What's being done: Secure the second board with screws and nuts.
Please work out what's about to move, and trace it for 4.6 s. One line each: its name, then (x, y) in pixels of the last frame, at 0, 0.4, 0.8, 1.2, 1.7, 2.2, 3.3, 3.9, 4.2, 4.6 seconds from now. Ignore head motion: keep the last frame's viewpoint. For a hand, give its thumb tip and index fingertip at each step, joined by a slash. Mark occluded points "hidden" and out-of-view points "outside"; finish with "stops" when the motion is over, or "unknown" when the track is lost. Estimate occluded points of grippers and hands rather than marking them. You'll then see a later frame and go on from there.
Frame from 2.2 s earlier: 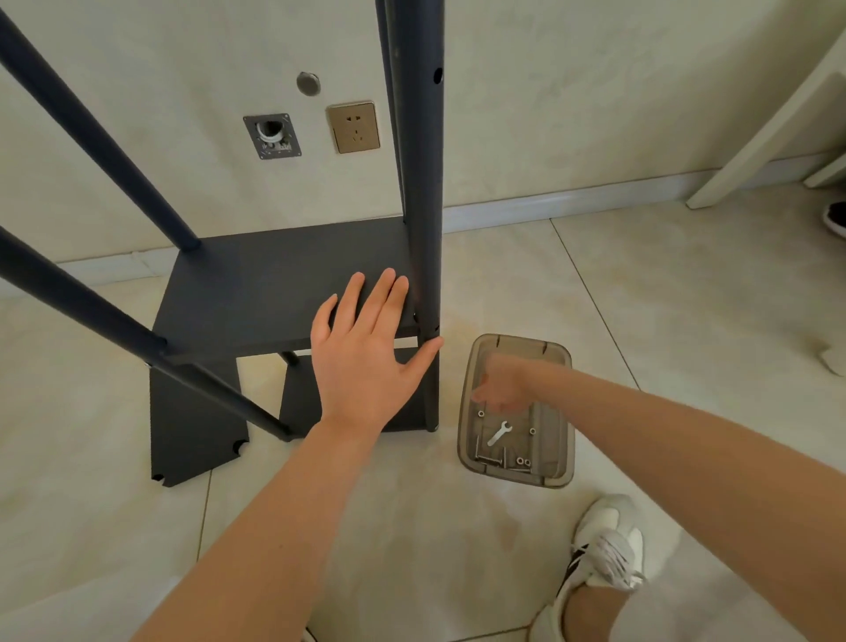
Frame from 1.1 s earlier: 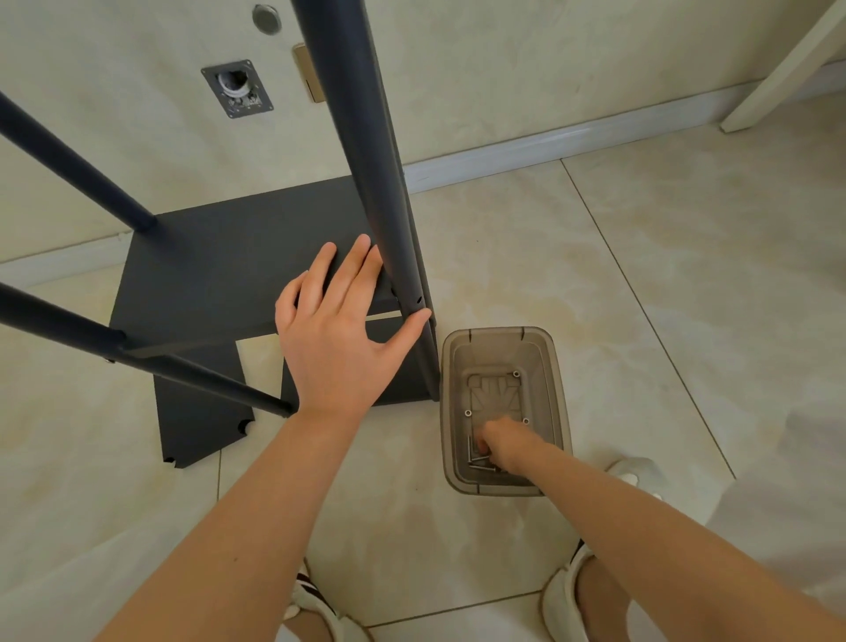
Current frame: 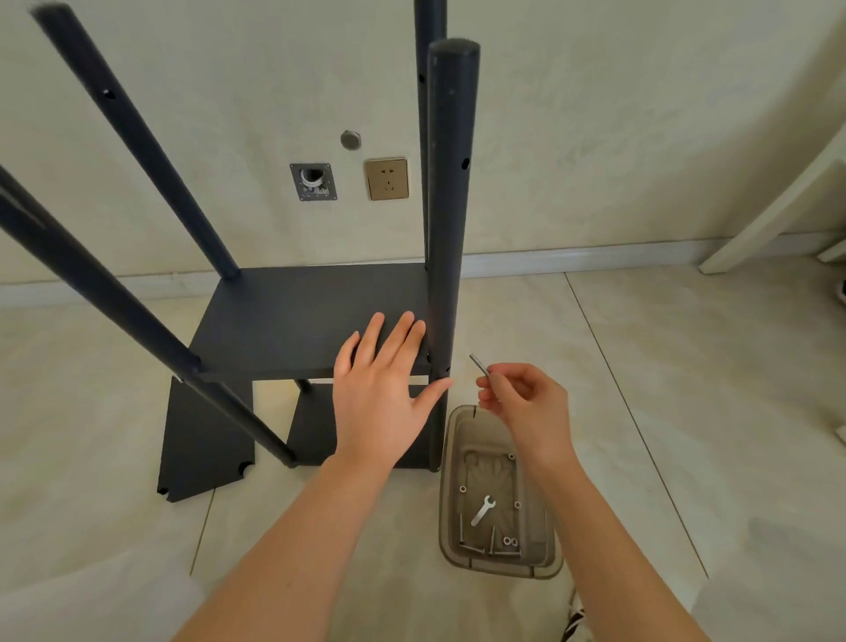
long silver screw: (480, 367) (459, 376) (454, 379) (451, 376) (448, 371) stops
right hand: (494, 375)/(488, 370) (472, 389)/(470, 383) (462, 395)/(460, 388) (460, 379)/(455, 374) (456, 371)/(449, 369) (448, 366)/(454, 368) (452, 361)/(452, 357) (462, 371)/(454, 366) (472, 465)/(469, 458) (466, 491)/(462, 481)

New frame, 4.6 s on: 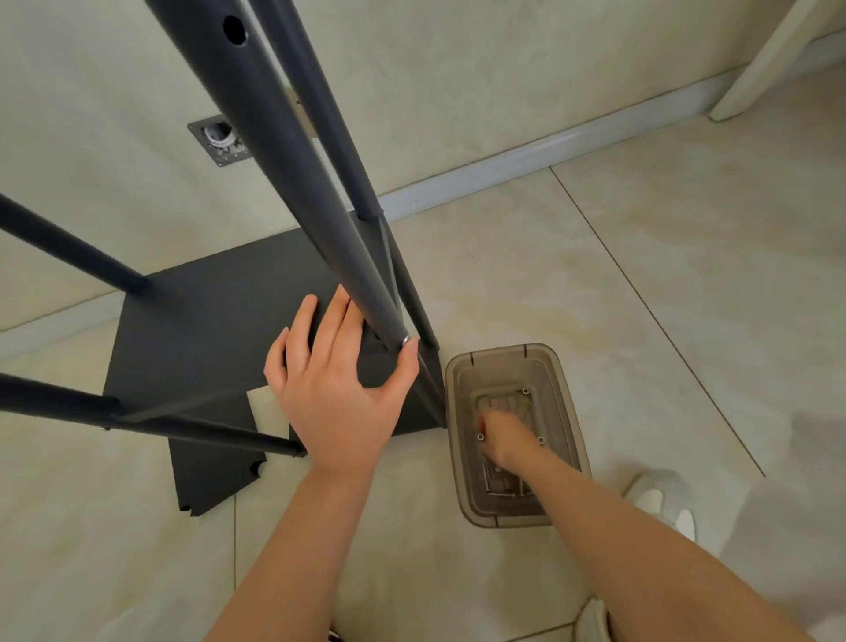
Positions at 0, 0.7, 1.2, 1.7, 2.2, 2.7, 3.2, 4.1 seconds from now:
black shelf rack with four posts: (238, 324) (238, 324) (238, 324) (227, 323) (216, 306) (101, 331) outside (133, 403)
translucent plastic hardware bin: (516, 434) (516, 434) (537, 391) (527, 386) stops
long silver screw: (406, 340) (407, 339) (409, 341) (410, 340) (387, 325) (238, 309) (37, 332) (134, 424)
left hand: (399, 332)/(357, 307) (399, 333)/(358, 306) (401, 331)/(360, 304) (405, 338)/(360, 304) (383, 324)/(344, 274) (226, 309)/(202, 273) (36, 340)/(43, 337) (131, 426)/(152, 406)
right hand: (482, 439)/(477, 430) (499, 407)/(495, 401) (538, 343)/(530, 326) (445, 310)/(436, 320) (410, 316)/(395, 337) (293, 297)/(295, 295) (149, 315)/(145, 339) (187, 340)/(207, 368)

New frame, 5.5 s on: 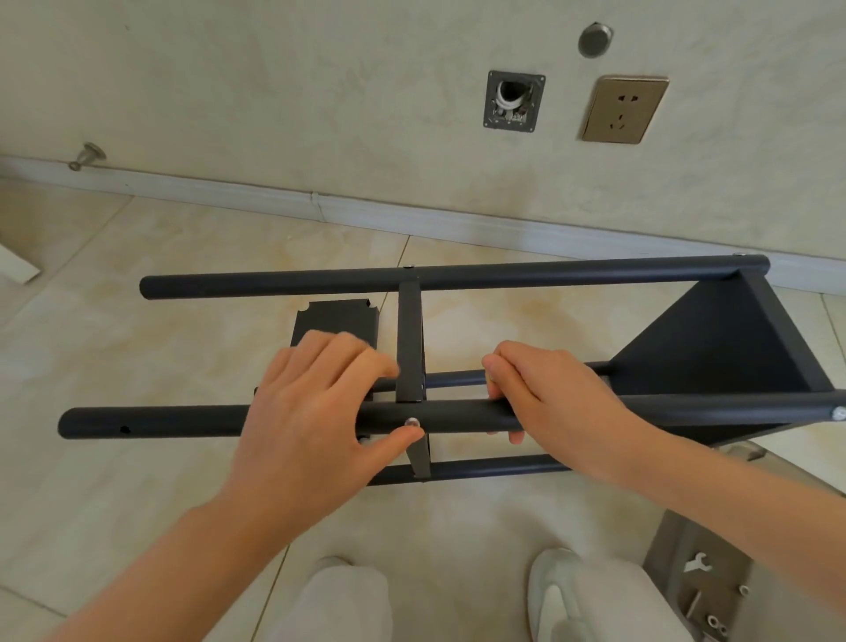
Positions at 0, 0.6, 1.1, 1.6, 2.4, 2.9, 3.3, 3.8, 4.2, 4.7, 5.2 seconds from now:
black shelf rack with four posts: (415, 371) (409, 372) (404, 409) (403, 427) stops
long silver screw: (412, 424) (408, 446) (399, 496) (397, 514) stops
small silver nut: hidden hidden hidden (435, 362) (412, 476) stops
left hand: (423, 425)/(391, 380) (420, 451)/(432, 364) (411, 489)/(408, 364) (409, 508)/(409, 381) (409, 510)/(407, 385) stops
right hand: (492, 365)/(497, 395) (426, 246)/(436, 277) (417, 265)/(430, 304) (424, 365)/(425, 365) (401, 462)/(394, 468) (401, 463)/(394, 464) (403, 465)/(397, 470) (401, 470)/(392, 481) (403, 468)/(397, 480) (405, 470)/(396, 482) (401, 470)/(404, 486)

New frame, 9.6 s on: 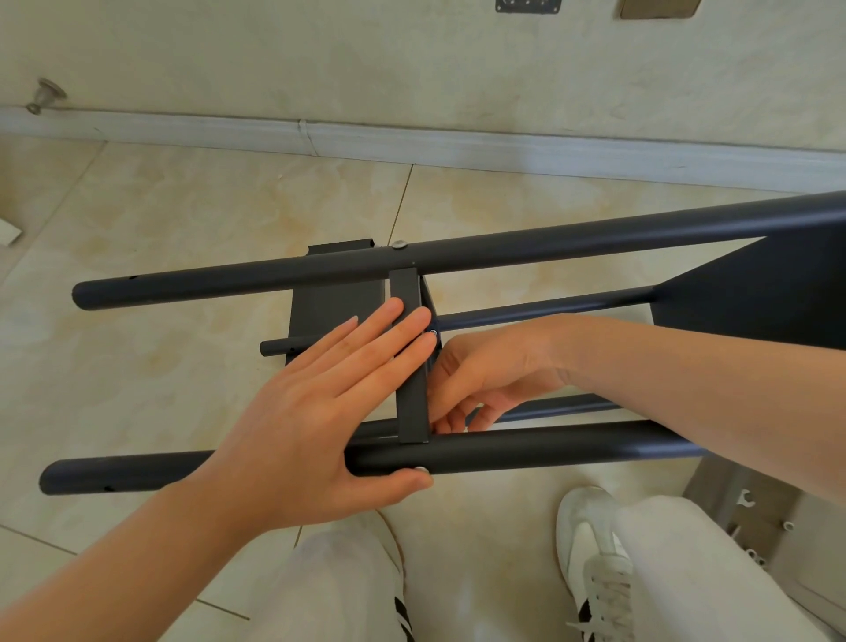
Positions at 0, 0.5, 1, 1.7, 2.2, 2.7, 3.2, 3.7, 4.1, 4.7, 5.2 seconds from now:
black shelf rack with four posts: (415, 376) (415, 379) (413, 382) (422, 349) (427, 330) (437, 314) (446, 301) (438, 290) (411, 245) (432, 211) (483, 242)
long silver screw: (420, 470) (420, 469) (422, 464) (417, 503) (407, 617) (380, 535) (380, 535) (380, 535) (380, 535) (380, 535) hidden
left hand: (435, 461)/(429, 329) (435, 465)/(426, 333) (436, 466)/(427, 334) (431, 465)/(432, 376) (403, 469)/(413, 463) (335, 428)/(353, 423) (309, 372)/(317, 364) (289, 333)/(288, 322) (196, 47)/(189, 38) unknown
right hand: (420, 419)/(420, 436) (422, 424)/(417, 438) (417, 420)/(416, 433) (440, 418)/(426, 424) (469, 452)/(439, 427) (471, 411)/(435, 390) (489, 368)/(448, 353) (476, 343)/(434, 320) (511, 238)/(469, 187) (780, 326)/(818, 188) outside

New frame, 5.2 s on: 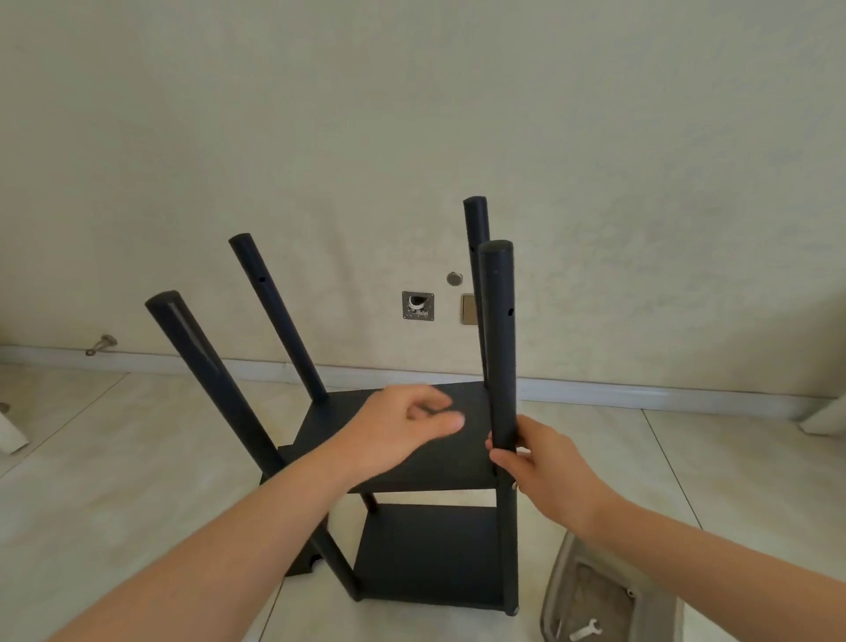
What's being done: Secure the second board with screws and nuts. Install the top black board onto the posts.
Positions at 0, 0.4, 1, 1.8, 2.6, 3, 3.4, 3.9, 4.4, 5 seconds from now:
black shelf rack with four posts: (403, 439) (415, 443) (475, 437) (486, 427) (530, 436) stops
black board with notched corners: (301, 559) (301, 559) (301, 559) (301, 559) (301, 559) (301, 559) (287, 508) (281, 507) (256, 467) (282, 444)
left hand: (465, 420)/(461, 392) (385, 496)/(437, 431) (443, 500)/(497, 428) (406, 502)/(425, 478) (235, 564)/(227, 563) (255, 555)/(251, 550) (271, 563)/(251, 544) (250, 548)/(250, 546) (206, 530)/(214, 536) (169, 432)/(162, 388)
right hand: (490, 445)/(489, 437) (525, 461)/(520, 444) (602, 462)/(597, 439) (588, 502)/(611, 491) (339, 575)/(347, 573) (321, 562)/(333, 566) (302, 562)/(315, 559) (307, 519)/(318, 524) (281, 472)/(294, 467) (391, 435)/(383, 401)

